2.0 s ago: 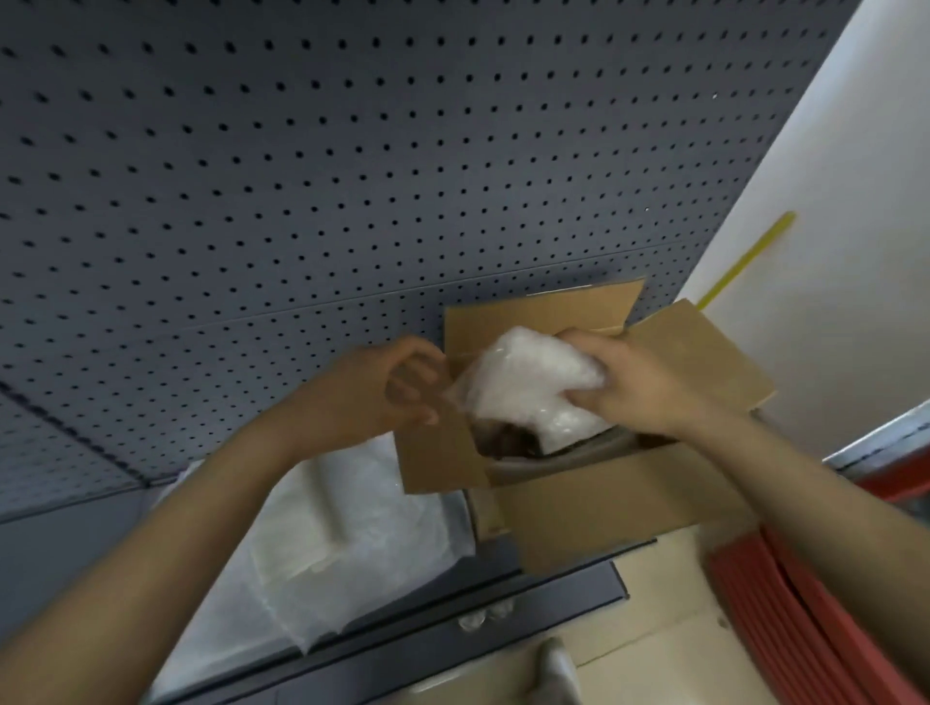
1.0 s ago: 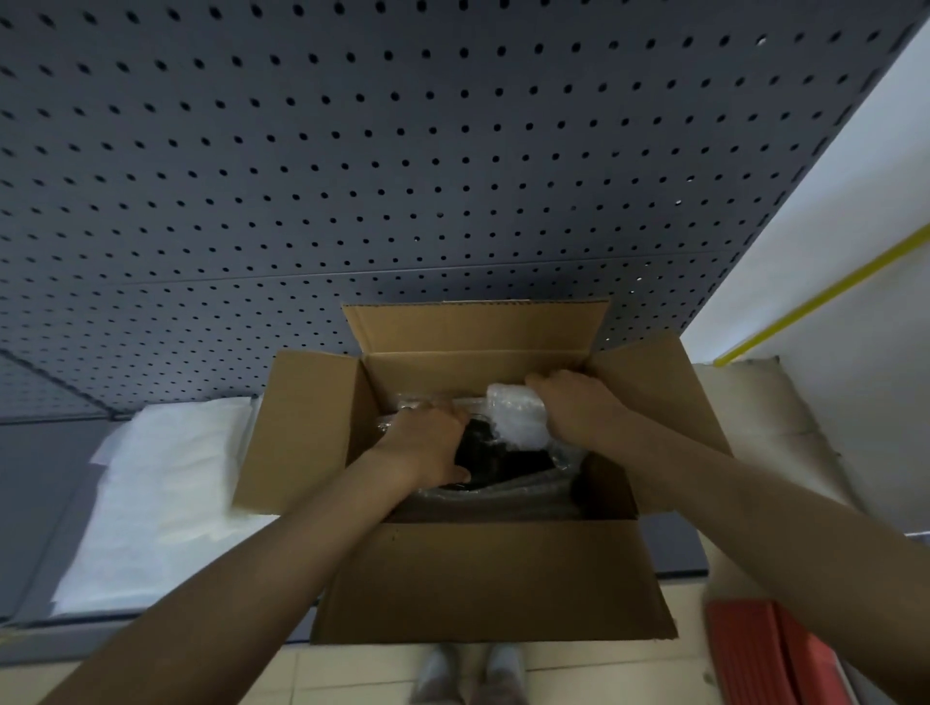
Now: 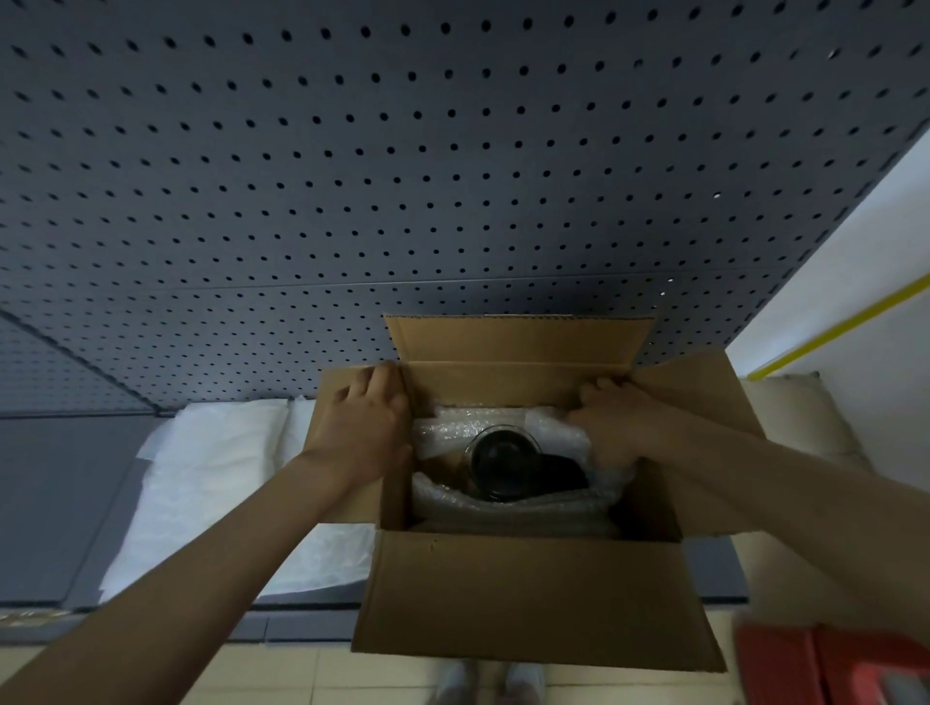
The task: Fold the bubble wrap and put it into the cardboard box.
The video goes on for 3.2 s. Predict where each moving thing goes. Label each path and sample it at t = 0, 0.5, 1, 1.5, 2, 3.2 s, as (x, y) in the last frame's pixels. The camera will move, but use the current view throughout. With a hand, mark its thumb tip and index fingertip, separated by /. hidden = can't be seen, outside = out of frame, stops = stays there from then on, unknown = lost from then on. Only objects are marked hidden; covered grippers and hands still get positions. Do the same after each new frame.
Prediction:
small folded white foam wrap: (232, 465) (232, 465) (232, 465) (232, 465) (224, 472) (52, 522)
left hand: (415, 439)/(408, 382) (417, 444)/(413, 399) (389, 455)/(389, 403) (137, 485)/(156, 438) (53, 534)/(83, 494) (49, 546)/(103, 430)
right hand: (589, 467)/(570, 417) (576, 447)/(564, 421) (549, 424)/(554, 417) (220, 421)/(231, 427) (216, 488)/(280, 461) (13, 558)/(16, 485)

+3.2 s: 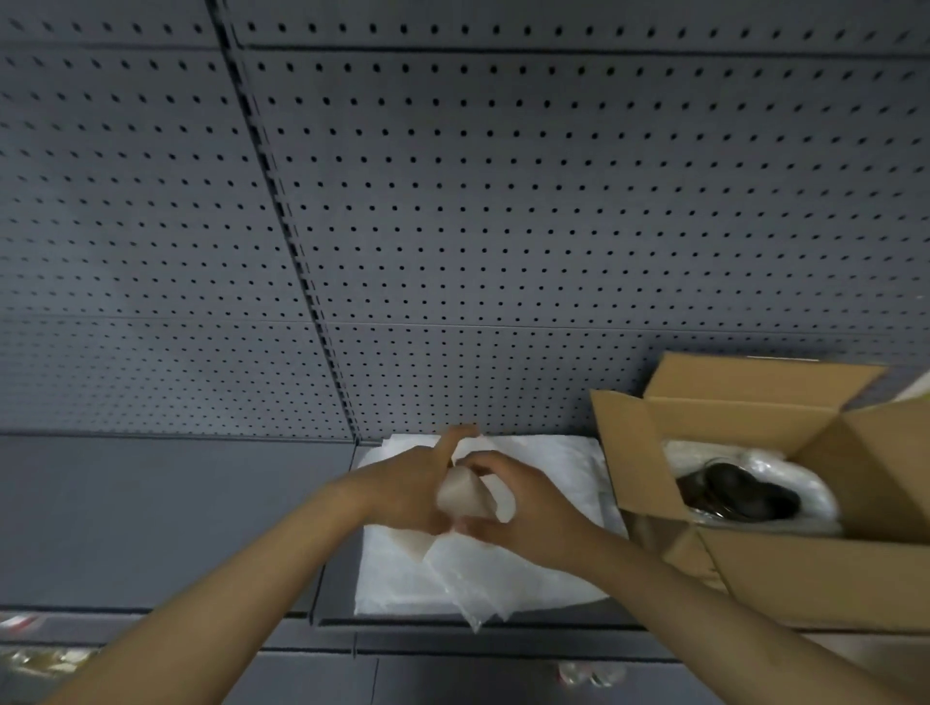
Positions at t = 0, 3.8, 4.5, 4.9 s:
small folded white foam wrap: (471, 496) (671, 484) hidden hidden
clear bubble wrap sheet: (487, 574) (487, 574) (487, 574) (463, 528)
left hand: (451, 521)/(482, 427) (452, 505)/(439, 490) (371, 534)/(374, 518) (381, 567)/(385, 553)
right hand: (453, 522)/(452, 462) (662, 440)/(661, 448) (510, 508)/(526, 470) (496, 523)/(526, 475)

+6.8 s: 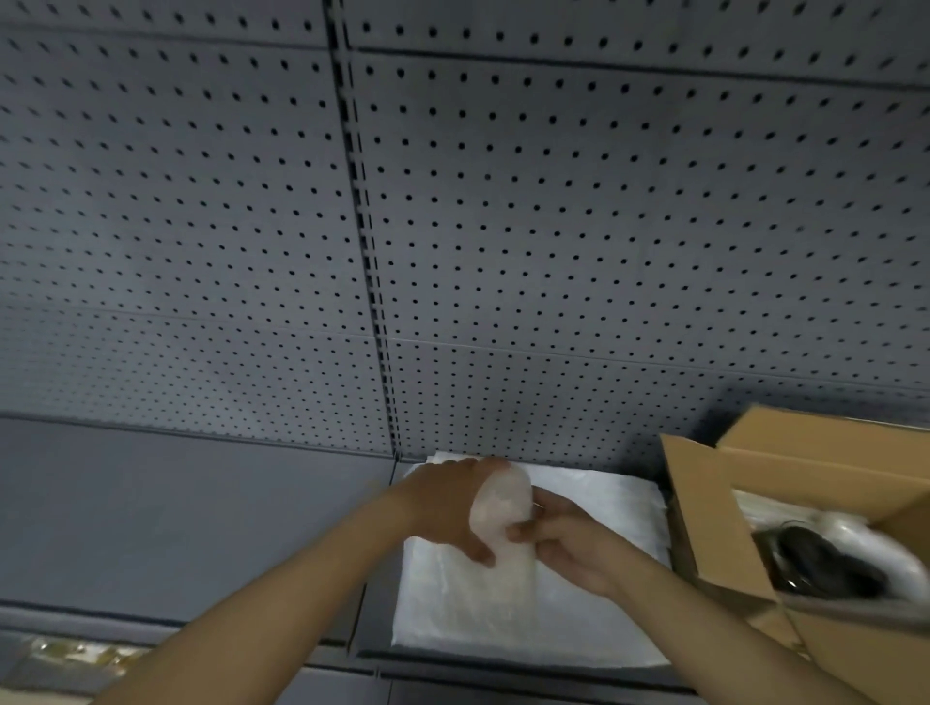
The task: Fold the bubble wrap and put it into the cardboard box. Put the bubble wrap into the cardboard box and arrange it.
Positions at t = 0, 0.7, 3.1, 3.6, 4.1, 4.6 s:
clear bubble wrap sheet: (498, 545) (507, 530) (902, 597) (895, 607) (895, 608) (907, 613)
left hand: (495, 560)/(510, 457) (493, 550)/(495, 472) (758, 483)/(738, 464) (751, 488)/(733, 472) stops
right hand: (504, 544)/(490, 498) (519, 528)/(531, 479) outside/(892, 553) outside/(909, 586) (925, 620)/(903, 607) (897, 592)/(890, 586)

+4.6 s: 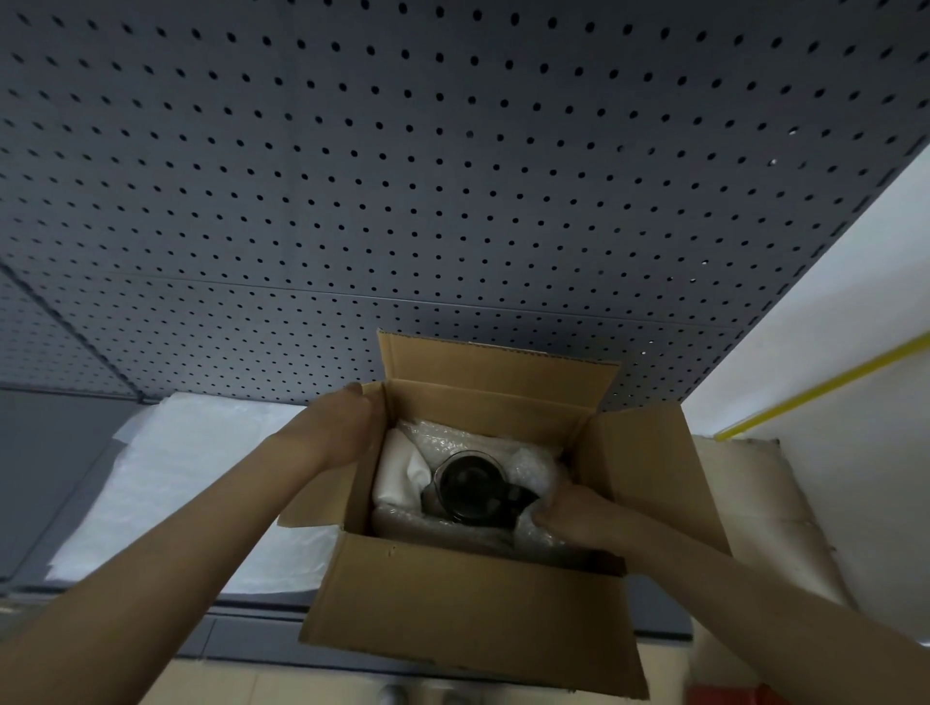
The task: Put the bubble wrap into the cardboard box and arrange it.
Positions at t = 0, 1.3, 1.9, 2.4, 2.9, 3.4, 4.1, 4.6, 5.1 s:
large white stack of wrap sheets: (189, 487) (189, 487) (189, 487) (189, 487) (189, 487) (189, 487) (189, 484) (126, 488) (146, 491)
left hand: (370, 411)/(379, 407) (375, 415)/(383, 417) (376, 420)/(385, 421) (298, 449)/(320, 415) outside outside/(8, 479) (9, 498)/(54, 477) outside/(33, 481) (11, 519)/(47, 494)
right hand: (530, 515)/(540, 510) (547, 510)/(539, 471) (539, 514)/(538, 498) (520, 496)/(522, 468) (148, 458)/(158, 424) (148, 473)/(168, 451) (129, 549)/(160, 502) (104, 522)/(130, 493) (224, 512)/(277, 505)

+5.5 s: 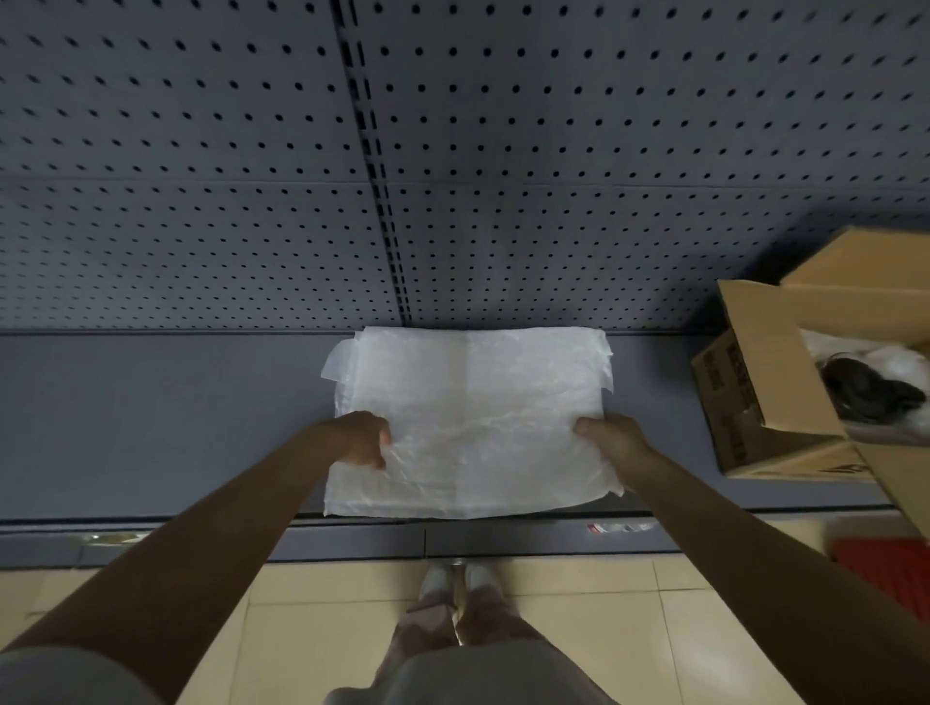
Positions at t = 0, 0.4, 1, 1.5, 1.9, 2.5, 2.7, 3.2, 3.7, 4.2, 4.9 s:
large white stack of wrap sheets: (474, 422) (415, 418) (405, 427) (477, 445) (474, 448) (475, 461) (468, 466) (486, 437) (713, 399) outside outside
left hand: (383, 464)/(386, 438) (365, 440)/(368, 411) (315, 458)/(320, 445) (423, 443)/(418, 415) (421, 470)/(413, 424) (389, 480)/(362, 444) (379, 470)/(384, 449) (395, 425)/(398, 418) (599, 395)/(573, 383) (852, 339)/(850, 290) (890, 358)/(886, 288)
right hand: (574, 427)/(578, 424) (445, 370)/(465, 389) (447, 496)/(432, 485) (549, 450)/(546, 414) (529, 473)/(528, 426) (565, 452)/(563, 449) (562, 459)/(559, 463) (605, 419)/(615, 416) (924, 366)/(908, 357) outside outside

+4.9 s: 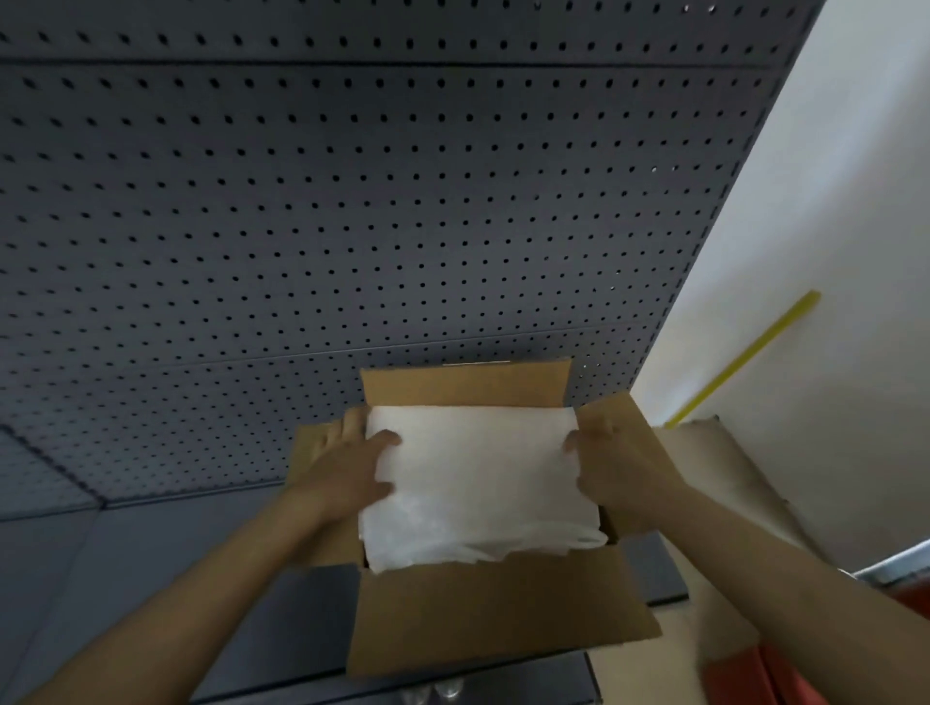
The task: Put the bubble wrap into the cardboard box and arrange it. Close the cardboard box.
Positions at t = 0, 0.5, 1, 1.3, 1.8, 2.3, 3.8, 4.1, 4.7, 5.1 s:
large white stack of wrap sheets: (480, 484) (491, 479) (488, 480) (484, 486) (496, 510) (534, 572) stops
left hand: (402, 480)/(405, 419) (415, 549)/(439, 443) (416, 556)/(440, 451) (412, 555)/(429, 450) (423, 537)/(426, 460) (418, 548)/(418, 489) (459, 687)/(467, 530) (442, 606)/(463, 517) (424, 516)/(396, 449) (425, 516)/(428, 376)
right hand: (579, 466)/(561, 437) (541, 533)/(502, 451) (545, 533)/(503, 460) (553, 536)/(506, 460) (559, 536)/(519, 467) (620, 454)/(639, 427) (546, 516)/(543, 505) (549, 483)/(550, 478) (561, 505)/(558, 456) (558, 506)/(539, 380)

